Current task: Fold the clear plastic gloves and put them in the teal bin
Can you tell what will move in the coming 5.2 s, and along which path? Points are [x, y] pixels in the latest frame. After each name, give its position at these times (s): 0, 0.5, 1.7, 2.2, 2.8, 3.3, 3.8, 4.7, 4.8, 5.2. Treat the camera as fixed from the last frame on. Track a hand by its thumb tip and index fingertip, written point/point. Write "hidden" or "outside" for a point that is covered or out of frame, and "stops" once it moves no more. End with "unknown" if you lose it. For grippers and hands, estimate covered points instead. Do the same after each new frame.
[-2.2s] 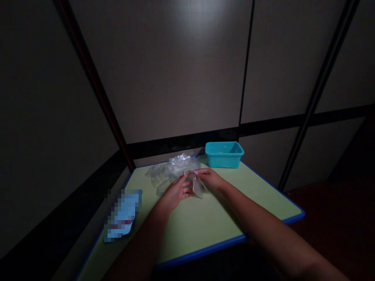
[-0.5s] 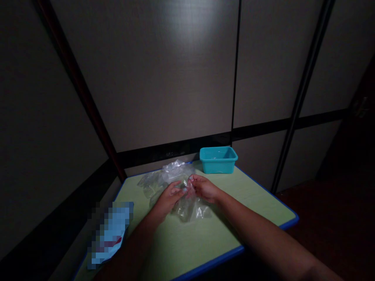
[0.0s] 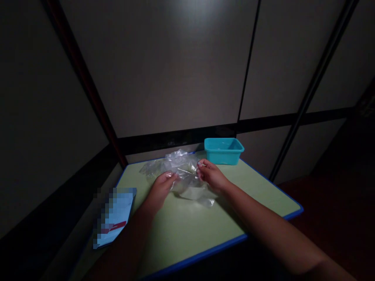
clear plastic glove: [190, 185] [184, 192] [187, 189] [191, 180] [185, 176] [178, 177] [185, 170] [189, 198] [190, 201] [191, 203]
left hand: [180, 175]/[179, 178] [169, 168]/[171, 173] [183, 181]/[183, 169] [178, 174]/[177, 176] [166, 169]/[171, 171] [155, 168]/[174, 163] [179, 180]/[177, 165] [179, 177]/[177, 182] [181, 178]/[179, 181] [183, 182]/[185, 180]
right hand: [198, 164]/[200, 167] [192, 181]/[195, 182] [197, 165]/[200, 170] [203, 159]/[205, 165] [204, 158]/[203, 164] [187, 195]/[184, 166] [202, 161]/[192, 171] [199, 180]/[198, 175] [199, 180]/[200, 178] [195, 180]/[196, 183]

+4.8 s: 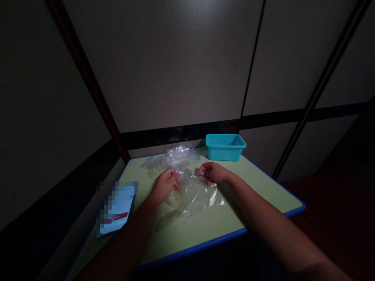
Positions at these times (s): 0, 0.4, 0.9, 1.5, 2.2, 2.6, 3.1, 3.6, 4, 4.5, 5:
clear plastic glove: [190, 195] [190, 197] [190, 199] [191, 202] [190, 200] [189, 198] [188, 199] [189, 198] [188, 199] [189, 206] [188, 208]
left hand: [181, 172]/[180, 176] [183, 176]/[186, 174] [182, 176]/[182, 165] [183, 178]/[181, 167] [188, 191]/[188, 186] [184, 194]/[194, 187] [185, 194]/[192, 185] [181, 192]/[191, 184] [181, 190]/[191, 183] [177, 182]/[186, 178] [175, 181]/[182, 179]
right hand: [199, 175]/[200, 174] [195, 175]/[196, 178] [197, 181]/[196, 178] [197, 187]/[194, 181] [197, 177]/[197, 173] [200, 182]/[198, 172] [200, 171]/[199, 170] [197, 169]/[196, 170] [194, 178]/[192, 179] [197, 192]/[195, 195] [200, 196]/[191, 195]

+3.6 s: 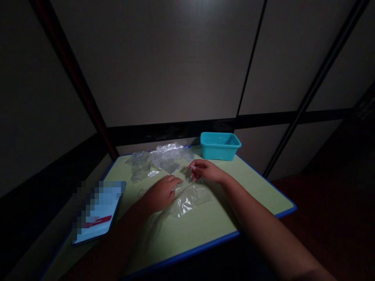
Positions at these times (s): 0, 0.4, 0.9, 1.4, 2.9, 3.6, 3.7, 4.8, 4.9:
clear plastic glove: [180, 199] [179, 201] [180, 208] [179, 209] [183, 210] [180, 203] [180, 202] [182, 204] [182, 204]
left hand: [172, 193]/[184, 184] [172, 190]/[183, 183] [168, 182]/[178, 178] [166, 180]/[174, 179] [182, 210]/[178, 177] [176, 190]/[172, 171] [174, 188]/[166, 172] [181, 207]/[176, 178] unknown
right hand: [190, 168]/[189, 170] [187, 179]/[184, 179] [189, 193]/[187, 196] [193, 198]/[182, 196] [184, 193]/[179, 175] [189, 180]/[190, 164] [188, 182]/[190, 166] unknown

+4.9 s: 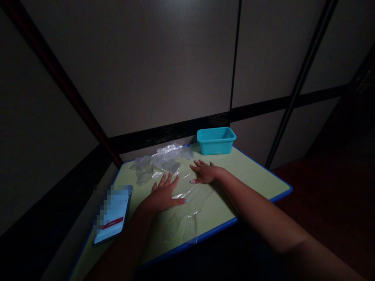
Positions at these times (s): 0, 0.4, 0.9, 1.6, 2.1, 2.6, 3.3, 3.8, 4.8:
clear plastic glove: [186, 200] [186, 200] [186, 204] [183, 198] [184, 189] [184, 190] [186, 187] [185, 193] [190, 198]

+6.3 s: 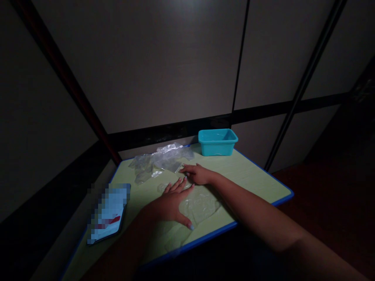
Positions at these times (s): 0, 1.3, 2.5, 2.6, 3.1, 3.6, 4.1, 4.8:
clear plastic glove: [192, 207] [184, 199] [186, 197] [186, 198] [182, 195] stops
left hand: [192, 228]/[193, 186] [186, 218]/[182, 179] [187, 210]/[186, 180] [185, 197]/[183, 177] [173, 174]/[174, 170] [176, 175]/[176, 172] [175, 171]/[178, 180] [183, 184]/[181, 183]
right hand: [188, 176]/[178, 173] [193, 182]/[191, 165] [194, 174]/[196, 159] [191, 176]/[191, 161] [210, 242]/[185, 238] [203, 252]/[172, 236] [201, 231]/[175, 217] [197, 219]/[179, 208]

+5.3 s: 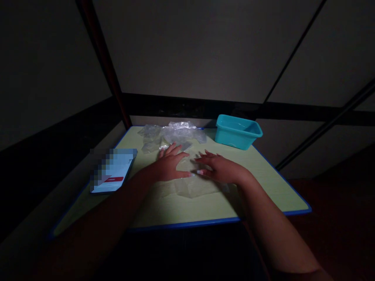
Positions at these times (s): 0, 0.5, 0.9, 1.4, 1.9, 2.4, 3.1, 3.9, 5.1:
clear plastic glove: [187, 178] [189, 177] [187, 171] [184, 173] [184, 174] [185, 172] [187, 169] [186, 169] [193, 175]
left hand: [189, 176]/[188, 156] [191, 170]/[186, 162] [183, 228]/[203, 204] [178, 219]/[192, 201] [177, 221]/[193, 204] [184, 206]/[196, 197] [188, 163]/[190, 169] [172, 175]/[180, 166] [191, 181]/[189, 188]
right hand: [200, 175]/[194, 161] [203, 170]/[200, 152] [202, 166]/[200, 153] [203, 168]/[197, 153] [207, 168]/[201, 152] [211, 166]/[201, 152] [201, 172]/[199, 169] [207, 171]/[202, 174] [201, 154]/[203, 163]

